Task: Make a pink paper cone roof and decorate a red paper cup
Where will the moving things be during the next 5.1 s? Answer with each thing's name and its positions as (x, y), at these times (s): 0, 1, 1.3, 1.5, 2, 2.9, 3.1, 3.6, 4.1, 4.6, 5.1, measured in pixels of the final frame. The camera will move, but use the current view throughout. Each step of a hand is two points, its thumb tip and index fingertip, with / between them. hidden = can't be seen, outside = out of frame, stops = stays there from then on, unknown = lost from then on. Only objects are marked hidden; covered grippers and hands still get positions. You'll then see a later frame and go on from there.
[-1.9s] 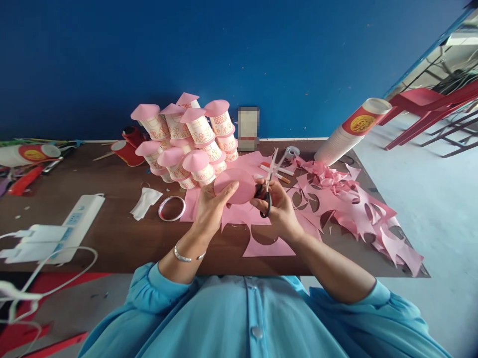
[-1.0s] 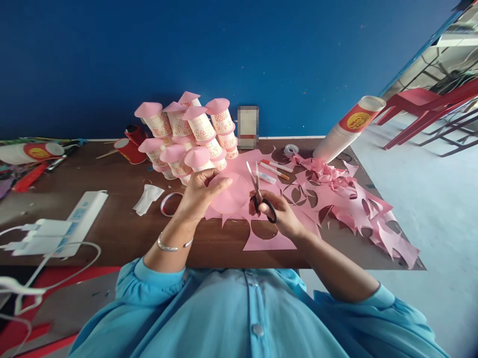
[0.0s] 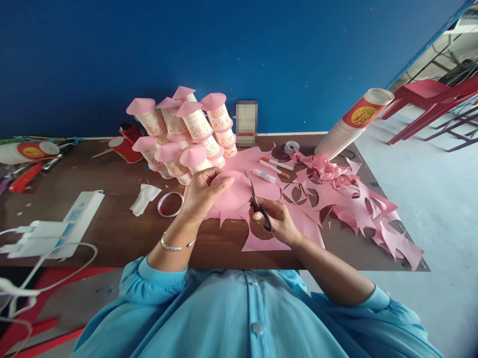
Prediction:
black-handled scissors: (255, 201) (255, 200) (255, 200) (255, 200) (255, 201) (255, 206) (256, 208) (266, 186) (269, 177) (265, 178) (252, 190)
pink paper circle: (231, 190) (232, 190) (231, 190) (231, 190) (228, 191) (223, 194) (222, 194) (233, 188) (239, 188) (232, 180) (227, 176)
left hand: (234, 178)/(222, 187) (235, 180)/(222, 187) (235, 180)/(221, 187) (234, 179)/(220, 188) (233, 180)/(217, 188) (230, 183)/(216, 189) (229, 183)/(215, 189) (234, 174)/(229, 180) (237, 179)/(229, 184) (240, 173)/(233, 176) (234, 168)/(230, 175)
right hand: (251, 214)/(247, 211) (249, 213)/(248, 212) (249, 213)/(246, 210) (249, 213)/(244, 209) (249, 215)/(249, 218) (253, 218)/(246, 218) (253, 219)/(246, 219) (250, 201)/(252, 188) (255, 191)/(258, 179) (257, 188)/(252, 183) (248, 201)/(240, 195)

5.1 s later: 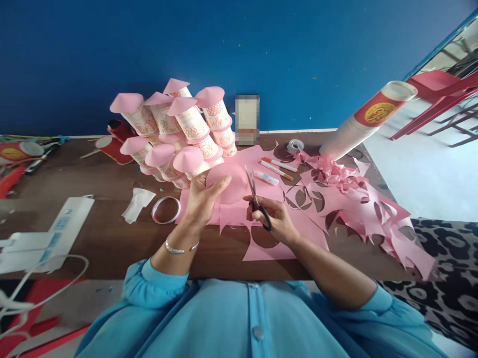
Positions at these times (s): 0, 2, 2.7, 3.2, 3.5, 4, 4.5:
left hand: (235, 175)/(229, 181) (235, 177)/(233, 182) (234, 174)/(232, 183) (233, 175)/(229, 175) (233, 175)/(228, 179) (230, 175)/(227, 175) (226, 173)/(224, 172)
right hand: (250, 212)/(241, 202) (247, 209)/(243, 205) (247, 210)/(240, 206) (248, 212)/(241, 209) stops

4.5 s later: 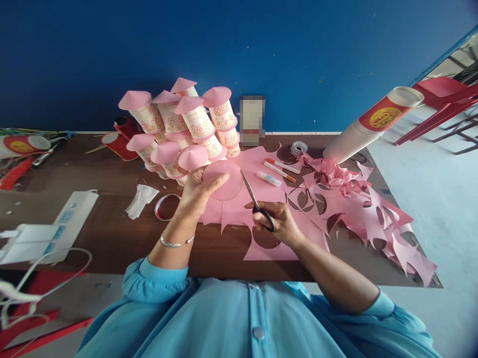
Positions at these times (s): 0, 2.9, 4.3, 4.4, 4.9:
pink paper circle: (223, 180) (227, 188) (226, 187) (226, 187) (233, 196)
left hand: (231, 172)/(228, 171) (237, 183)/(233, 178) (236, 181)/(232, 181) (237, 182)/(232, 181) (243, 195)/(236, 194)

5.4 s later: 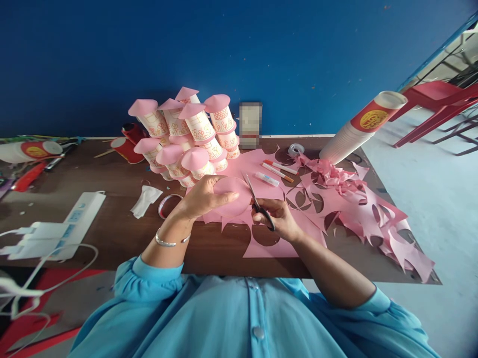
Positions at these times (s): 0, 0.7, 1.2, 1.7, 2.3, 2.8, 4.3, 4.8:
black-handled scissors: (255, 201) (255, 201) (254, 201) (252, 203) (268, 193) (278, 186) (263, 189) (262, 188)
pink paper circle: (232, 195) (232, 195) (231, 196) (229, 197) (234, 189) (244, 197) (232, 185) (231, 184)
left hand: (239, 196)/(238, 191) (239, 195)/(241, 188) (239, 195)/(234, 191) (236, 197)/(230, 190) (242, 184)/(241, 183) (248, 195)/(239, 197) (234, 181)/(226, 186) (232, 178)/(225, 185)
right hand: (248, 218)/(249, 213) (247, 218)/(250, 215) (247, 216)/(253, 218) (248, 217)/(242, 214) (254, 210)/(254, 196) (261, 199)/(265, 188) (257, 198)/(251, 197) (255, 198)/(252, 198)

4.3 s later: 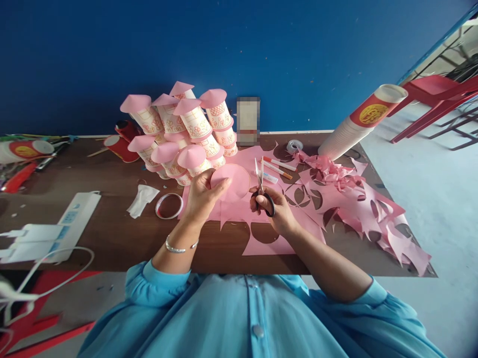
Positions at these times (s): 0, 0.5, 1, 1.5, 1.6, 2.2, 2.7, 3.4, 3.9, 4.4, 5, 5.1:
black-handled scissors: (261, 187) (261, 186) (277, 181) (283, 182) (285, 181) (262, 186) (242, 200) (239, 202) (239, 202) (242, 206) (251, 203) (255, 207)
pink paper circle: (230, 183) (229, 182) (245, 193) (247, 190) (247, 188) (235, 181) (225, 179) (224, 182) (224, 182) (219, 178) (222, 185) (223, 188)
left hand: (232, 179)/(224, 184) (230, 176)/(223, 183) (236, 190)/(246, 193) (234, 191)/(240, 190) (229, 186)/(231, 179) (235, 181)/(229, 188) (226, 179)/(224, 181) (227, 181)/(228, 181) (226, 181)/(229, 178) (221, 178)/(223, 175) (226, 184)/(226, 185) (227, 185)/(227, 186)
right hand: (255, 196)/(250, 195) (253, 196)/(251, 196) (261, 193)/(260, 187) (258, 194)/(262, 188) (258, 194)/(264, 187) (252, 196)/(253, 188) (241, 215)/(239, 206) (240, 219)/(240, 215) (242, 220)/(239, 216) (239, 219)/(242, 212) (269, 207)/(265, 198) (275, 210)/(268, 199)

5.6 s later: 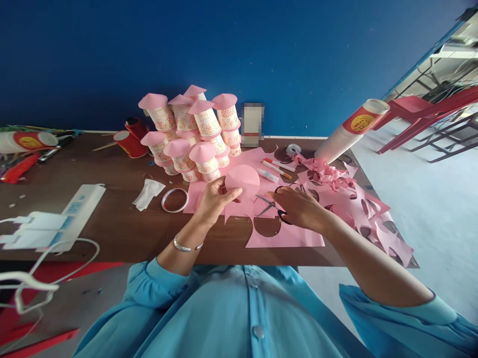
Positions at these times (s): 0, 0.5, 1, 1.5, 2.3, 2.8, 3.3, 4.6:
black-handled scissors: (272, 204) (278, 205) (281, 203) stops
pink paper circle: (242, 182) (245, 188) (241, 194) (242, 200) (247, 206) stops
glue stick: (268, 175) (268, 175) (268, 175) (268, 175) (269, 174) (254, 186) (257, 182) (253, 190)
glue stick cap: (260, 171) (260, 171) (260, 171) (260, 171) (260, 171) (244, 185) (243, 182) (242, 179)
left hand: (244, 189)/(240, 184) (247, 193)/(240, 191) (242, 196)/(233, 197) (246, 204)/(234, 202) (227, 200)/(227, 194) (252, 190)/(250, 183) (246, 183)/(244, 180) (249, 193)/(248, 193)
right hand: (282, 212)/(268, 195) (285, 210)/(273, 197) (285, 205)/(282, 201) (289, 204)/(280, 197) (270, 177)/(270, 175) (254, 193)/(252, 185) (264, 184)/(261, 182) (261, 186)/(259, 197)

